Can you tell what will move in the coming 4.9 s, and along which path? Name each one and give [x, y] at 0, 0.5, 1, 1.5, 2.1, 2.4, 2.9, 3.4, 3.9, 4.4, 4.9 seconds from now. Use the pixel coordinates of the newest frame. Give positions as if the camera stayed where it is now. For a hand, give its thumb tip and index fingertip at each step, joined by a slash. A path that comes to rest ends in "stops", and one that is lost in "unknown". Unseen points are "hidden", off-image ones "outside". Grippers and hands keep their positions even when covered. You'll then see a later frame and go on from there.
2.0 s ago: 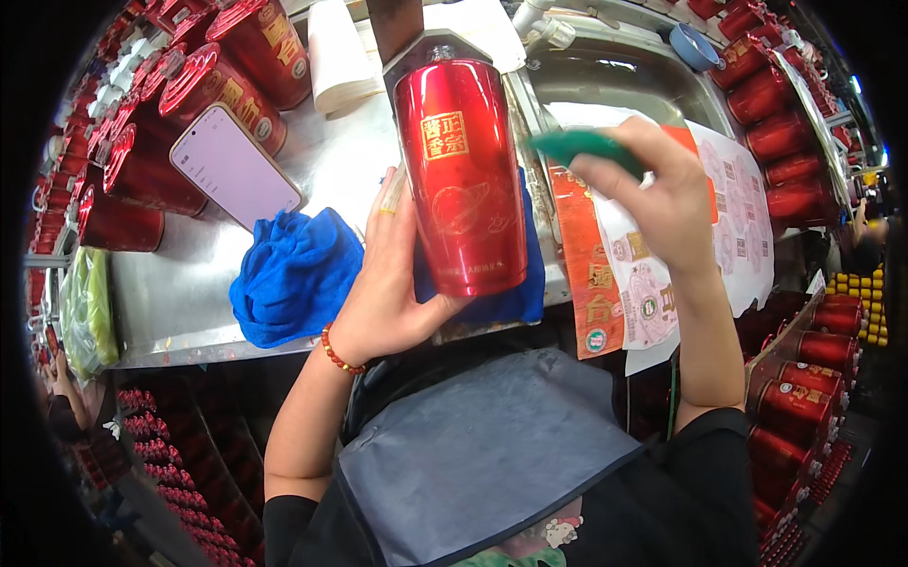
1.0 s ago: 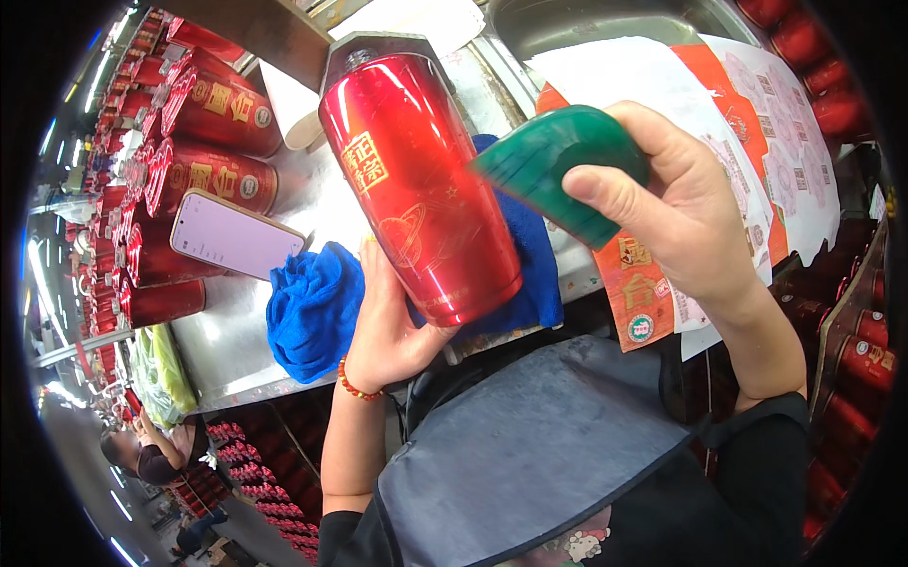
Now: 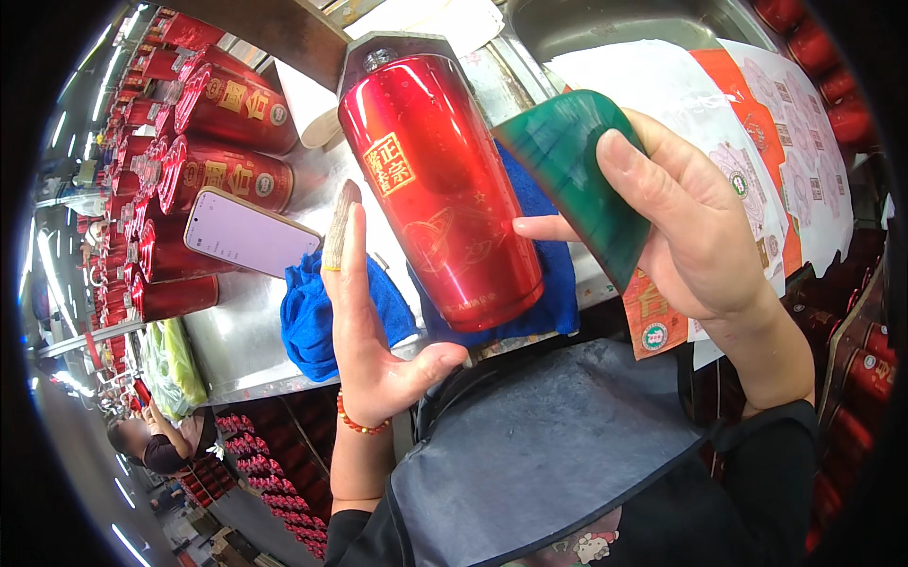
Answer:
green plastic scraper: [579, 177] [591, 207] [578, 228] [573, 211] [587, 225] [579, 227] [620, 209] [581, 232] [582, 232] [579, 157] [593, 191]
left hand: [480, 359]/[352, 205] [473, 347]/[350, 217] [469, 332]/[376, 220] [481, 273]/[391, 175] [480, 255]/[416, 163] [474, 257]/[414, 165] [469, 266]/[417, 171] [484, 277]/[433, 173] [497, 265]/[439, 170] [467, 269]/[439, 201] [482, 280]/[492, 244]
right hand: [606, 135]/[536, 118] [599, 181]/[569, 180] [572, 212]/[570, 221] [567, 202]/[571, 208] [591, 226]/[593, 214] [583, 227]/[588, 211] [639, 163]/[589, 153] [606, 210]/[567, 182] [600, 203]/[556, 169] [590, 189]/[558, 127] [596, 196]/[591, 158]

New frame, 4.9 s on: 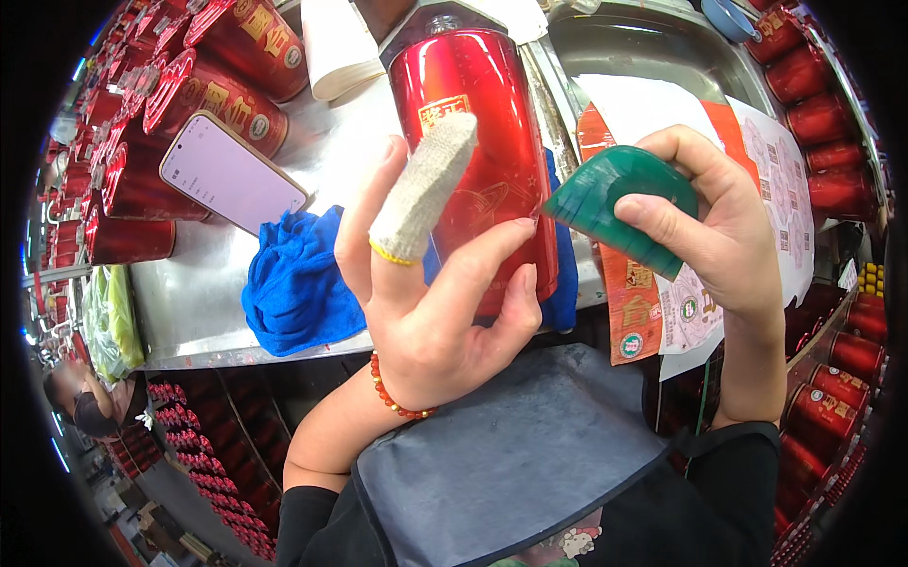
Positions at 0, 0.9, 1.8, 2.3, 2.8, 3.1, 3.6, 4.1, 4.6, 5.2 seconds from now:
green plastic scraper: [619, 203] [632, 220] [606, 225] [621, 237] [600, 311] [598, 298] [620, 288] [608, 223] [592, 224] [633, 209]
left hand: [493, 267]/[519, 231] [492, 285]/[513, 238] [498, 281]/[522, 226] [522, 298]/[543, 236] [456, 272]/[466, 216] [468, 277]/[470, 216] [473, 280]/[473, 219] [490, 273]/[514, 226] [494, 264]/[527, 217] [515, 301]/[530, 258]
right hand: [622, 207]/[621, 173] [633, 209]/[635, 190] [605, 220]/[607, 198] [625, 223]/[623, 210] [598, 231]/[583, 250] [600, 224]/[551, 205] [614, 199]/[589, 195] [614, 171]/[592, 182] [596, 193]/[585, 169] [646, 188]/[631, 157]

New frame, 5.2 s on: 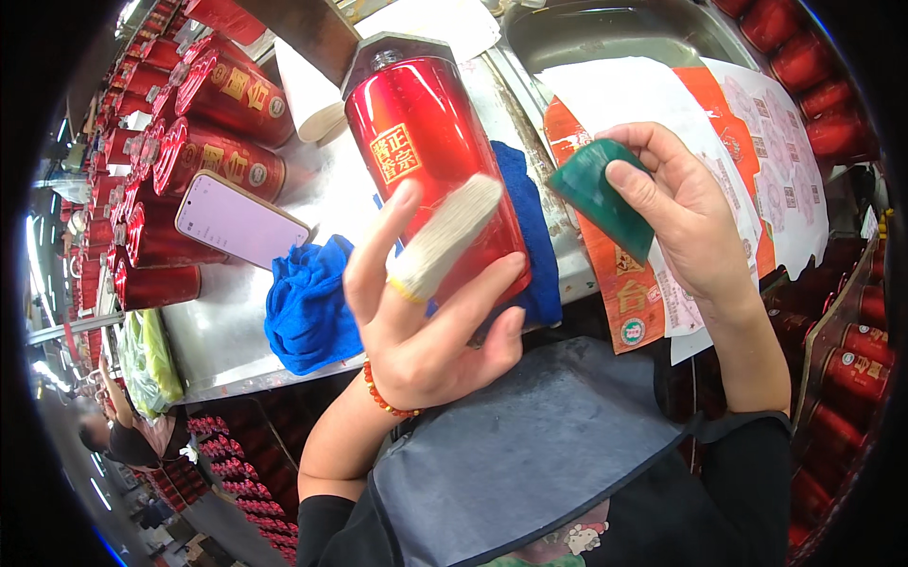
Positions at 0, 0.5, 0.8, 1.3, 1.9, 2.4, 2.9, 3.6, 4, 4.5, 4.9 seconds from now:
red bottle with gold lettering: [437, 181] [437, 181] [437, 181] [437, 185] [452, 186] [468, 185] [468, 183] [468, 188] [436, 183] stops
green plastic scraper: [604, 193] [566, 229] [500, 228] [503, 196] [472, 37] [495, 30] [523, 22] [476, 35] [669, 116] [681, 381] [644, 430]
thin gold decal strip: hidden hidden hidden hidden hidden hidden hidden hidden hidden [546, 322] [529, 314]
left hand: [496, 300]/[500, 258] [462, 289]/[448, 237] [502, 324]/[392, 221] [505, 294]/[373, 192] [513, 284]/[431, 190] [520, 287]/[439, 190] [501, 302]/[405, 197] [499, 309]/[406, 206] [524, 293]/[430, 173] [541, 360]/[542, 347] [554, 409]/[552, 400]
right hand: [611, 168]/[595, 141] [564, 224]/[562, 197] [554, 224]/[535, 200] [549, 183]/[534, 150] [414, 30]/[458, 30] [436, 36]/[432, 19] [455, 1]/[462, 1] [425, 21]/[426, 17] [543, 38]/[534, 44] [661, 284]/[647, 235] [578, 387]/[547, 340]

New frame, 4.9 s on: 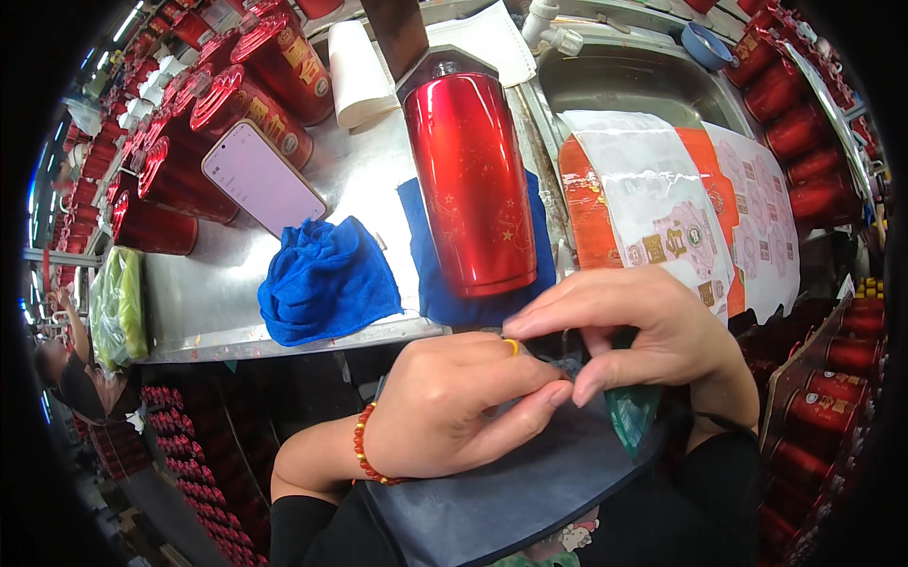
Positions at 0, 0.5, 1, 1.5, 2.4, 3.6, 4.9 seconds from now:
green plastic scraper: [631, 411] [606, 348] [604, 337] [613, 335] [606, 332] [607, 336] [602, 329]
thin gold decal strip: [532, 308] [514, 301] [515, 291] [504, 292] [510, 290] [502, 293] [509, 295]
left hand: [547, 395]/[546, 386] [489, 307]/[486, 319] [479, 299]/[469, 317] [430, 297]/[415, 262] [449, 333]/[465, 307] [494, 293]/[428, 196] [477, 340]/[469, 300]
right hand: [574, 370]/[550, 327] [542, 301]/[546, 302] [549, 281]/[561, 286] [555, 277]/[570, 283] [551, 280]/[564, 284] stops

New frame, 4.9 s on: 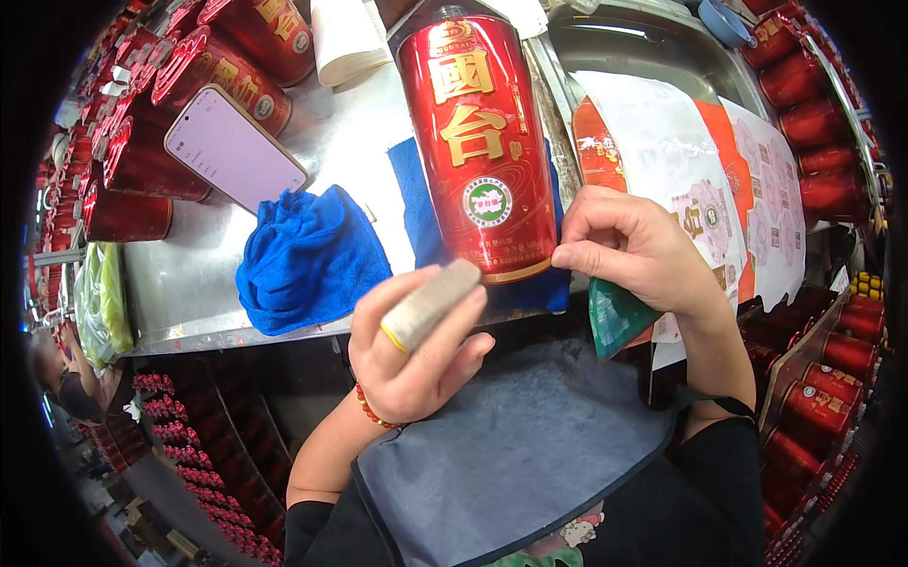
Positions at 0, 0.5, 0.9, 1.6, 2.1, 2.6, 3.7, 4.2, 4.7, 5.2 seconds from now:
green plastic scraper: [619, 315] [610, 316] [612, 316] [625, 315] [618, 318] [604, 446] [564, 70] [483, 15] outside [410, 3]
thin gold decal strip: [516, 274] [519, 271] [485, 276] [504, 276] [506, 275] [508, 356] hidden hidden hidden hidden
curled sheet of gold strips: [349, 43] [349, 43] [349, 43] [349, 43] [349, 43] [349, 43] [339, 7] [333, 14] [334, 18] [336, 5]
left hand: [481, 324]/[473, 282] [480, 325]/[508, 306] [486, 327]/[521, 307] [482, 265]/[450, 181] [489, 266]/[439, 182] [490, 259]/[476, 186] [364, 80]/[367, 47] [353, 69]/[344, 43] [349, 45]/[336, 38] [351, 28]/[340, 23]
right hand: [558, 260]/[570, 259] [545, 266]/[562, 265] [543, 261]/[561, 268] [561, 257]/[581, 267] [552, 259]/[575, 266] [557, 441]/[563, 410] [531, 44]/[524, 28] [434, 22]/[415, 5] [358, 1]/[362, 7] [362, 9]/[369, 11]

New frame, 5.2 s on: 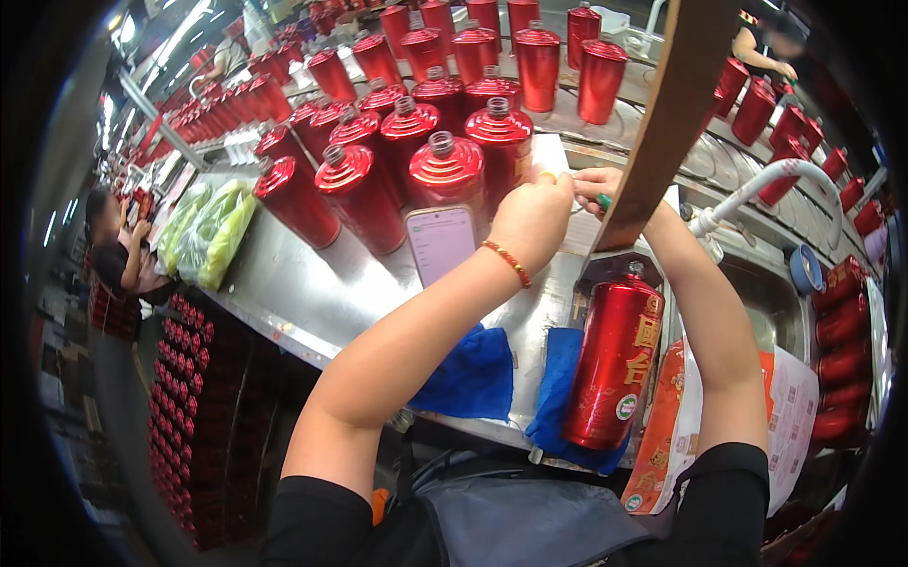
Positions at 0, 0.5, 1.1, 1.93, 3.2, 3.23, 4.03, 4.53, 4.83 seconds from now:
green plastic scraper: [603, 203] [692, 190] hidden [693, 558] [795, 266] [796, 268] [791, 317] outside outside
thin gold decal strip: hidden hidden hidden [719, 492] [782, 238] [781, 240] [808, 271] hidden hidden
translucent white cover sheet: [553, 156] [612, 156] [857, 198] [734, 449] [460, 431] [460, 432] [512, 468] [660, 557] [637, 549]
curled sheet of gold strips: [550, 167] [565, 160] [686, 244] stops
left hand: [560, 205]/[555, 196] [553, 200]/[548, 198] [587, 235]/[582, 204] [721, 476]/[725, 475] [438, 373]/[441, 343] [440, 374]/[442, 344] [485, 411]/[490, 378] outside [664, 556]/[707, 525]
right hand: [570, 188]/[572, 190] [666, 131]/[660, 134] unknown

